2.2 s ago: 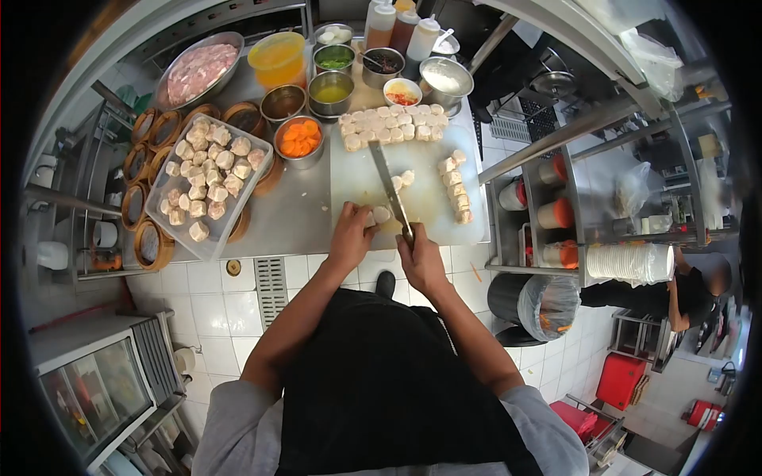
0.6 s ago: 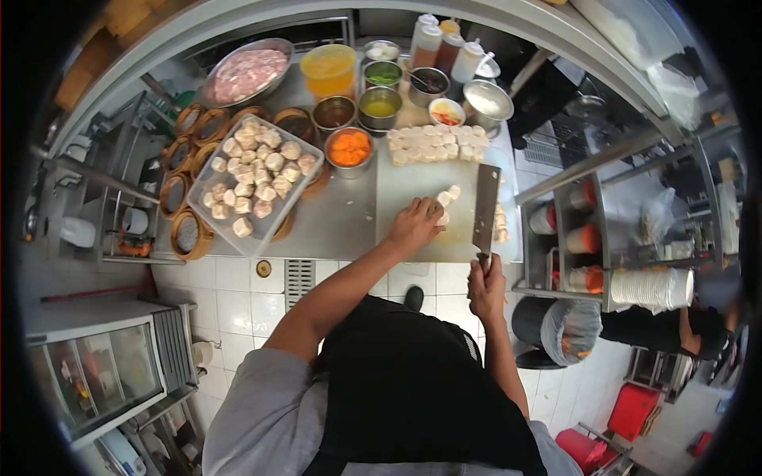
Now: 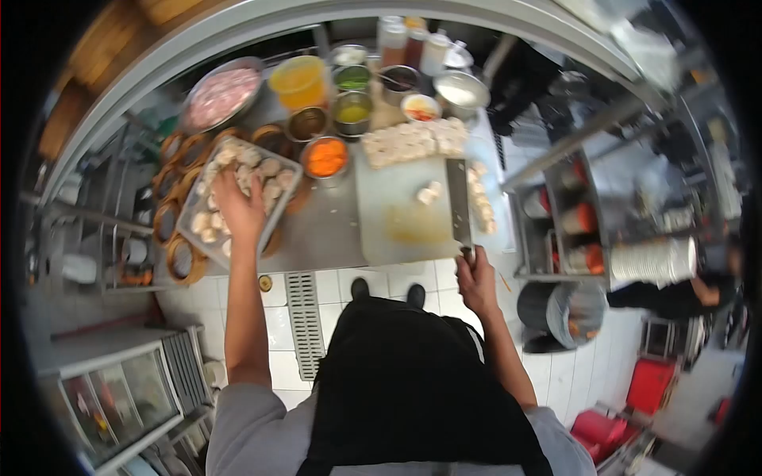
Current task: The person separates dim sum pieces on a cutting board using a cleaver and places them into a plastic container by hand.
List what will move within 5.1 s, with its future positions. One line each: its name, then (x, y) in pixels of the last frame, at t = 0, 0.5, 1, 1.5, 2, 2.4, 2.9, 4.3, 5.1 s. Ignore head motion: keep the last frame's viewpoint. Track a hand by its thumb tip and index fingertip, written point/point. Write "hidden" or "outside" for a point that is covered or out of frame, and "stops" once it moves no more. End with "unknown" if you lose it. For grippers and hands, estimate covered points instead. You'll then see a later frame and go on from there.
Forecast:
steel cleaver: (460, 208) (450, 208) (423, 210) (487, 210) (495, 228) (514, 258) (477, 233) (450, 199) (437, 188)
pair of dim sum pieces: (429, 193) (429, 213) (427, 216) (425, 205) hidden hidden hidden hidden hidden
row of dim sum pieces: (482, 203) (482, 203) (482, 203) (482, 203) (482, 203) (493, 217) (455, 215) (438, 222) (425, 225)
left hand: (258, 169)/(236, 162) (423, 224)/(418, 206) (418, 232)/(413, 213) (430, 216)/(428, 196) (341, 179)/(332, 150) (465, 211)/(477, 206) (430, 225)/(433, 203) (422, 233)/(418, 213) (404, 244)/(401, 222)
right hand: (459, 257)/(463, 251) (452, 253)/(461, 244) (430, 246)/(438, 238) (481, 256)/(483, 254) (489, 273)/(490, 271) (500, 304)/(503, 303) (478, 279)/(483, 272) (452, 242)/(461, 238) (438, 247)/(449, 236)

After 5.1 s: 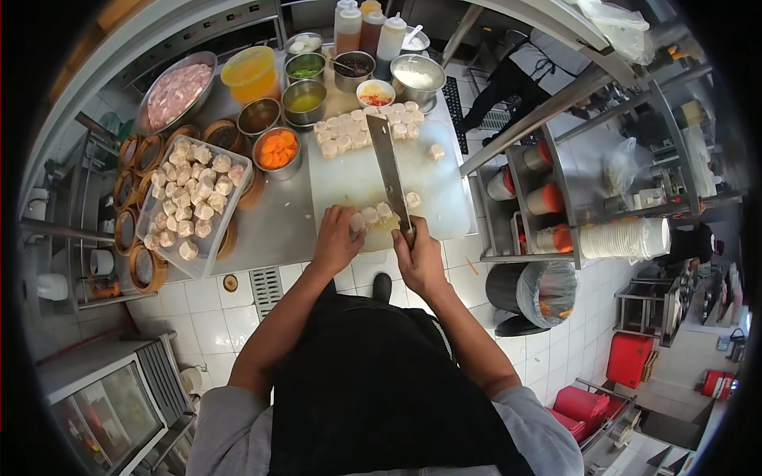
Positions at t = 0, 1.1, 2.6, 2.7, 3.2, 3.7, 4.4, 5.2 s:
steel cleaver: (389, 173) (376, 189) (217, 146) (275, 145) (484, 272) (417, 227) (470, 283) (428, 175)
small block of dim sum pieces: (405, 120) (405, 120) (405, 120) (405, 120) (405, 120) (405, 120) (406, 122) (388, 204)
left hand: (361, 234)/(356, 211) (367, 236)/(353, 200) (185, 196)/(166, 176) (239, 184)/(229, 160) (430, 170)/(442, 161) (222, 180)/(209, 164) (407, 149)/(413, 102) (383, 235)/(372, 185)
right hand: (394, 234)/(405, 223) (387, 240)/(394, 227) (249, 195)/(250, 174) (300, 205)/(302, 185) (461, 312)/(465, 311) (424, 275)/(427, 270) (453, 323)/(456, 321) (435, 238)/(438, 239)

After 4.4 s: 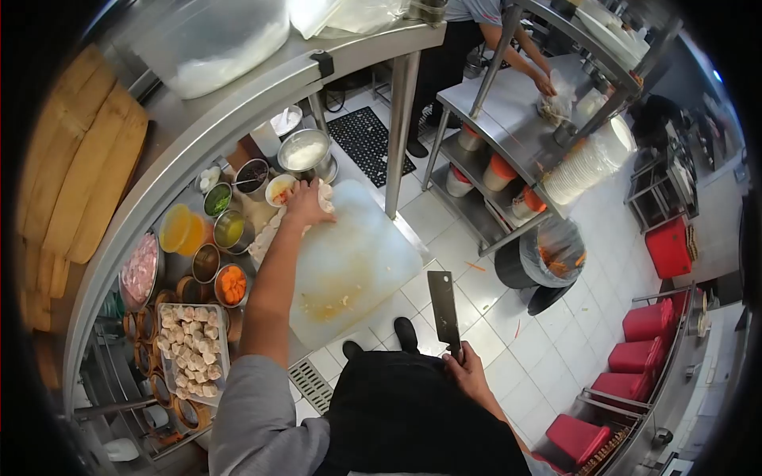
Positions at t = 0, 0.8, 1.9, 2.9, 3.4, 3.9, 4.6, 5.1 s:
steel cleaver: (444, 312) (342, 252) (314, 271) (314, 268) (322, 266) (333, 258) (314, 257) (235, 249)
small block of dim sum pieces: (319, 199) (335, 285) (324, 295) (324, 296) (323, 295) (330, 292) (320, 302) (239, 313)
left hand: (332, 223)/(315, 178) (347, 311)/(313, 277) (338, 318)/(298, 290) (338, 318)/(296, 294) (338, 318)/(296, 293) (342, 311)/(318, 278) (328, 312)/(315, 292) (249, 317)/(230, 307)
right hand: (444, 355)/(448, 351) (375, 303)/(381, 300) (336, 323)/(345, 317) (325, 317)/(342, 314) (335, 314)/(348, 312) (348, 309)/(360, 299) (328, 309)/(332, 285) (247, 317)/(252, 297)

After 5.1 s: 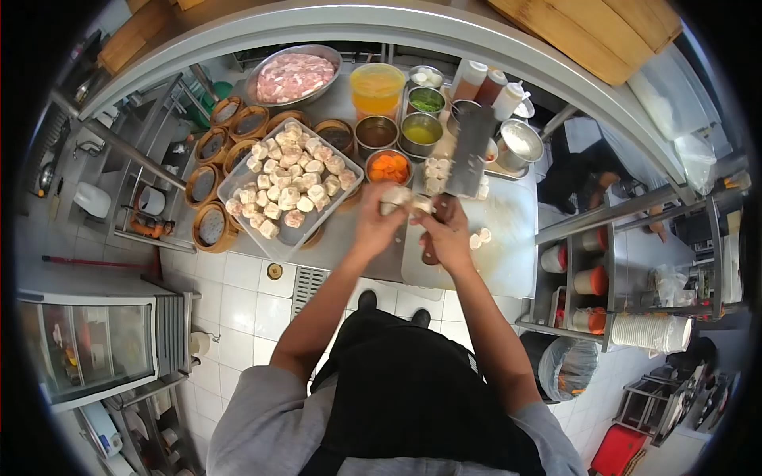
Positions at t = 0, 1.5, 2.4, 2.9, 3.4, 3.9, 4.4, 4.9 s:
steel cleaver: (467, 157) (468, 240) (478, 219) (480, 225) (509, 252) (499, 265) (510, 253) (474, 226)
large block of dim sum pieces: (441, 176) (441, 176) (441, 176) (441, 176) (441, 176) (452, 179) (450, 231) (452, 234)
left hand: (404, 211)/(395, 187) (458, 255)/(454, 234) (451, 260)/(451, 245) (457, 259)/(456, 239) (435, 226)/(430, 202) (442, 206)/(451, 158) (443, 251)/(451, 208) (440, 257)/(441, 214)
right hand: (417, 211)/(430, 201) (466, 277)/(475, 280) (478, 272)/(484, 273) (477, 272)/(483, 277) (496, 293)/(495, 301) (498, 303)/(485, 312) (486, 304)/(489, 308) (472, 268)/(481, 270)

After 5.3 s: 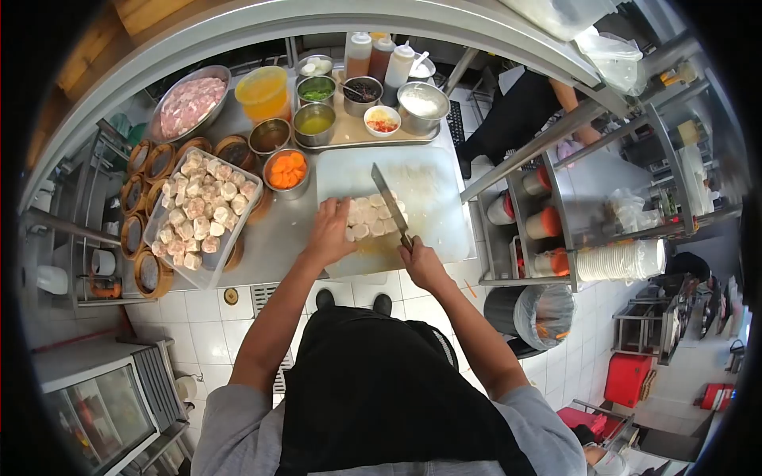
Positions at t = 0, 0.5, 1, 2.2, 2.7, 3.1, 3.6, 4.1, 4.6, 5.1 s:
steel cleaver: (391, 202) (391, 202) (424, 186) (392, 194) (381, 202) (392, 188) (377, 184) (379, 184) (365, 192) (359, 198)
large block of dim sum pieces: (374, 215) (373, 213) (375, 212) (362, 221) (361, 223) (368, 216) (364, 217) (358, 220) (367, 236) (364, 236)
left hand: (354, 244)/(346, 198) (349, 240)/(350, 192) (347, 238)/(353, 191) (343, 249)/(338, 201) (347, 249)/(345, 202) (359, 242)/(345, 194) (359, 242)/(342, 194) (358, 246)/(339, 203) (365, 262)/(344, 218) (365, 260)/(346, 218)
right hand: (401, 242)/(412, 242) (398, 245)/(410, 243) (412, 230)/(417, 235) (401, 243)/(409, 246) (390, 249)/(401, 246) (397, 249)/(404, 243) (384, 235)/(397, 233) (381, 238)/(388, 250) (381, 240)/(389, 228) (376, 240)/(387, 237)

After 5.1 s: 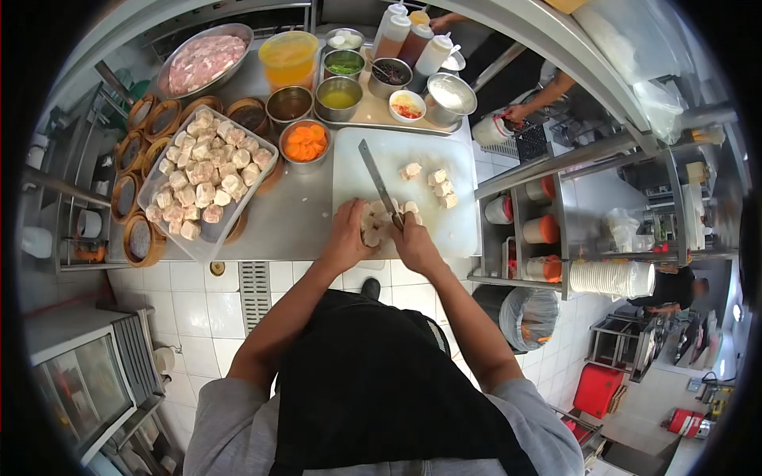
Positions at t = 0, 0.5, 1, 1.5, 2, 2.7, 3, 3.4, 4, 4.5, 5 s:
steel cleaver: (379, 182) (435, 145) (399, 182) (387, 175) (371, 181) (397, 189) (394, 177) (368, 195) (362, 204) (365, 198) (371, 203)
large block of dim sum pieces: (377, 221) (383, 221) (376, 220) (372, 220) (366, 225) (364, 221) (365, 220) (357, 223) stops
left hand: (376, 245)/(364, 200) (376, 243)/(364, 198) (379, 245)/(364, 197) (373, 251)/(354, 202) (372, 251)/(355, 202) (352, 236)/(347, 215) (352, 237)/(346, 218) (349, 240)/(343, 220) (349, 237)/(343, 219) (347, 236)/(342, 220) (350, 237)/(344, 210)
right hand: (391, 227)/(402, 225) (416, 216)/(425, 211) (405, 223)/(406, 230) (392, 235)/(402, 227) (380, 221)/(386, 227) (403, 238)/(411, 238) (391, 242)/(402, 233) (376, 252)/(387, 243) (370, 253)/(377, 255) (374, 255)/(385, 251) (381, 256)/(386, 254)

